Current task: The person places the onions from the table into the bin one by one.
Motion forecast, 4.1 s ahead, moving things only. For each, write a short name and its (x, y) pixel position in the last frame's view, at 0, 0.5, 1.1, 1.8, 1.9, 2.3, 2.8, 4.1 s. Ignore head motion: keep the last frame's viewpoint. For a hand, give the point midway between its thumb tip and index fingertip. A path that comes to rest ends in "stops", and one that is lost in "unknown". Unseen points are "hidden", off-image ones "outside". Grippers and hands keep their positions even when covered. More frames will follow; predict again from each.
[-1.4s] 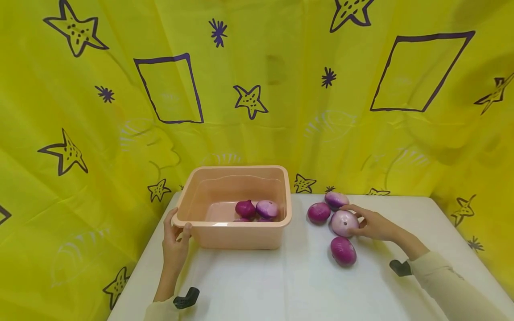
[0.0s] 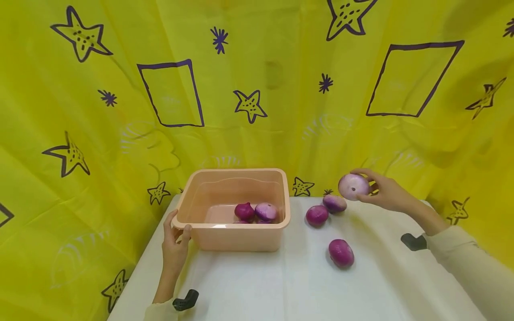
large pale purple onion: (353, 186) (354, 172) (342, 169) (285, 169) (276, 170) (249, 173) (237, 180) (211, 212)
right hand: (360, 187) (360, 172) (347, 169) (287, 169) (279, 170) (249, 174) (237, 180) (249, 172)

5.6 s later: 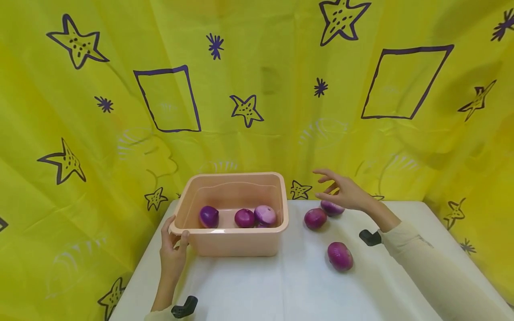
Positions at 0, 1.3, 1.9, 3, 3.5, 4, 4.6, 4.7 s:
purple and white onion: (332, 208) (331, 206) (331, 207) (334, 184) (337, 182) (311, 173) (252, 173) (246, 175)
right hand: (320, 186) (333, 204) (333, 204) (339, 186) (341, 183) (313, 175) (254, 175) (247, 177)

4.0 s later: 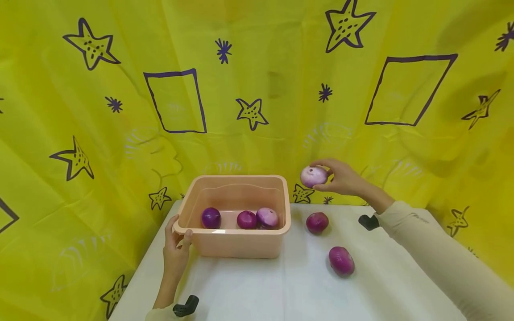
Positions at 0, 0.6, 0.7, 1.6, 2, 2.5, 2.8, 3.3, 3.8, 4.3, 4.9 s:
purple and white onion: (314, 177) (256, 174) (250, 177) (232, 191) (229, 213) stops
right hand: (316, 179) (258, 177) (251, 179) (233, 194) (231, 193) (237, 190) (249, 187) (284, 191) (323, 208) (340, 225) (343, 257)

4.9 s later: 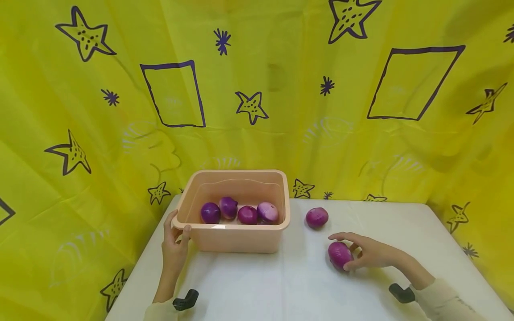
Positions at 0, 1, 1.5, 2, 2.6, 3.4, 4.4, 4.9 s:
oval magenta onion: (340, 256) (340, 255) (345, 242) (353, 205) (352, 184) (319, 174) (240, 177) (227, 183)
right hand: (342, 253) (342, 256) (346, 243) (354, 207) (354, 186) (319, 176) (239, 179) (225, 185)

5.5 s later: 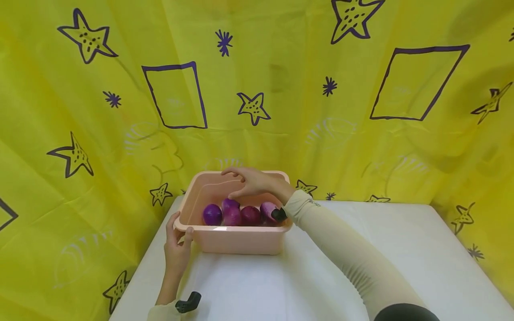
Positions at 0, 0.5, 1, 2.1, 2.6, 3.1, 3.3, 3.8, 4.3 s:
right hand: (229, 187) (234, 185) (259, 178) (315, 179) (320, 200) (321, 216) stops

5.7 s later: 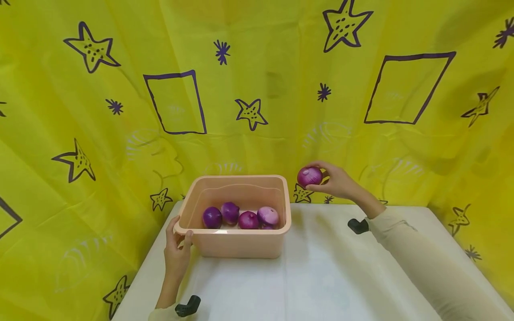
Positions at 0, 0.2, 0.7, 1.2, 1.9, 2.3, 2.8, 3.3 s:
round magenta onion: (309, 177) (305, 176) (273, 175) (244, 179) (226, 192) (230, 224) stops
right hand: (310, 180) (305, 179) (273, 177) (242, 183) (224, 196) (222, 194) (225, 192) (260, 186)

